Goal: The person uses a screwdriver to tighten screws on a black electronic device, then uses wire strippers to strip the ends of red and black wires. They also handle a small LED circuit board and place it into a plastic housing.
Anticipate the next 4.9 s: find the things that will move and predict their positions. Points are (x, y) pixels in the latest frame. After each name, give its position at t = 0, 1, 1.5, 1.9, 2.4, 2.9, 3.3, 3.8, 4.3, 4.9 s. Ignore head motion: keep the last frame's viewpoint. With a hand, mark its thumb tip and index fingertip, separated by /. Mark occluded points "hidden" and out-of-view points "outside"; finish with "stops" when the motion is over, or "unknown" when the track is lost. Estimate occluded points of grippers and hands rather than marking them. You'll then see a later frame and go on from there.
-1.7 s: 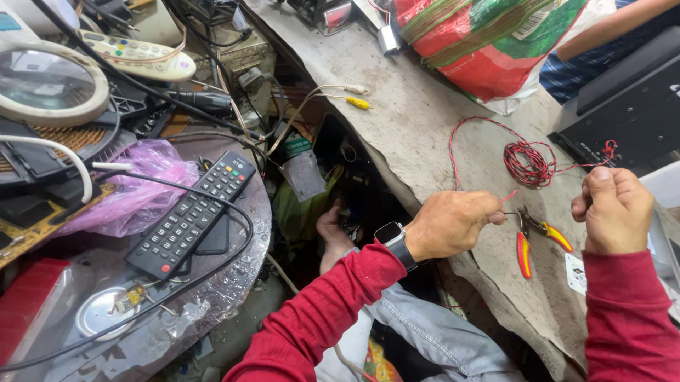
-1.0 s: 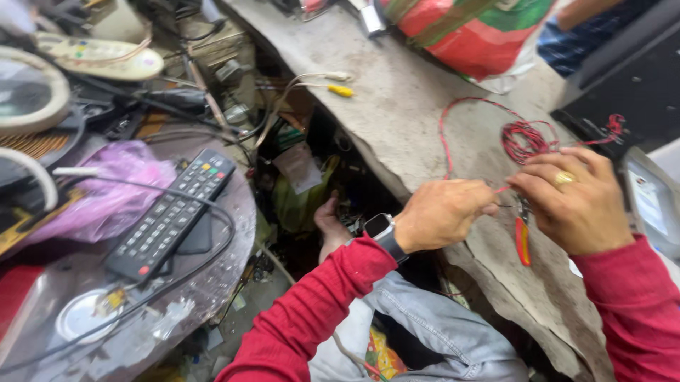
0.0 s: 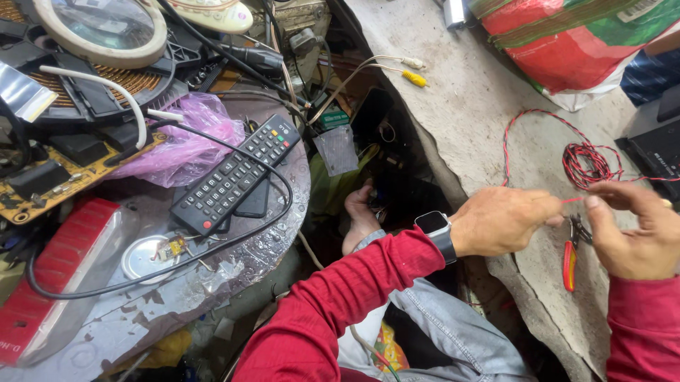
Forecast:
red and black twisted wire: (582, 164) (677, 215) stops
white cable with black leads: (367, 346) (367, 346) (363, 350) (370, 350) (350, 348) (319, 271) (359, 344) (306, 364) (345, 343) (484, 291)
left hand: (542, 224)/(552, 219) (389, 217)/(386, 214) (355, 353)/(358, 338) (369, 355)/(367, 349) (236, 282)/(234, 277) outside/(389, 361) (328, 333)/(333, 334) (239, 333)/(238, 328) (275, 187)/(276, 172) (466, 291)/(477, 272)
right hand: (595, 206)/(608, 193) (447, 238)/(446, 243) (391, 250)/(393, 248) outside (419, 377)/(406, 369) outside/(286, 379) (375, 351)/(363, 330) (374, 325)/(343, 325) (376, 343)/(351, 338) (454, 280)/(421, 266)

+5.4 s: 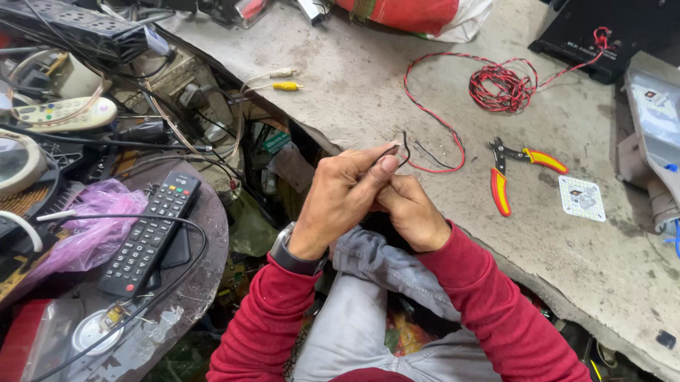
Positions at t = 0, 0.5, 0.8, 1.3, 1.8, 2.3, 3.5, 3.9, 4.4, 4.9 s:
red and black twisted wire: (497, 87) (497, 87) (497, 77) (505, 78) (534, 87) (547, 84) (561, 80) (570, 77) (562, 76) (552, 74)
white cable with black leads: (391, 159) (387, 127) (408, 120) (431, 150) (464, 177) (464, 185) (475, 185) (482, 182) (474, 185) (471, 192)
left hand: (390, 163)/(394, 144) (389, 142)/(394, 139) (406, 130)/(403, 122) (431, 155)/(432, 144) (472, 186)/(474, 170) (461, 188)/(474, 173) (485, 192)/(489, 175) (482, 186)/(484, 181) (481, 186)/(480, 185) (477, 197)/(482, 194)
right hand: (376, 181)/(352, 186) (390, 184)/(380, 188) (427, 143)/(439, 126) (482, 160)/(476, 151) (500, 199)/(508, 198) (502, 189)/(502, 177) (506, 190)/(506, 177) (506, 193)/(508, 179) (500, 198)/(497, 187) (499, 199)/(489, 203)

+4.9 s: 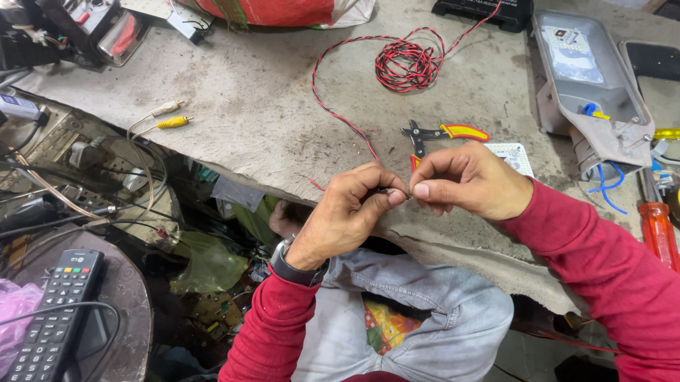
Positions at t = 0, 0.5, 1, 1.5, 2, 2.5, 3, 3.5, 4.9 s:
white cable with black leads: (391, 191) (384, 163) (387, 163) (385, 164) (389, 170) (386, 162) (392, 169) (394, 173) (395, 174)
left hand: (394, 198)/(400, 193) (390, 165)/(393, 164) (392, 166)/(395, 166) (393, 167)/(396, 168) (396, 170)/(395, 168) (392, 165)/(393, 165) (397, 170)/(395, 169) (398, 175)/(397, 173) (402, 177)/(402, 173)
right hand: (423, 190)/(416, 194) (413, 177)/(414, 173) (413, 171)/(409, 157) (423, 170)/(409, 159) (415, 178)/(413, 174) (413, 157)/(415, 145) (413, 173)/(416, 167) (435, 153)/(431, 143) (418, 180)/(419, 174)

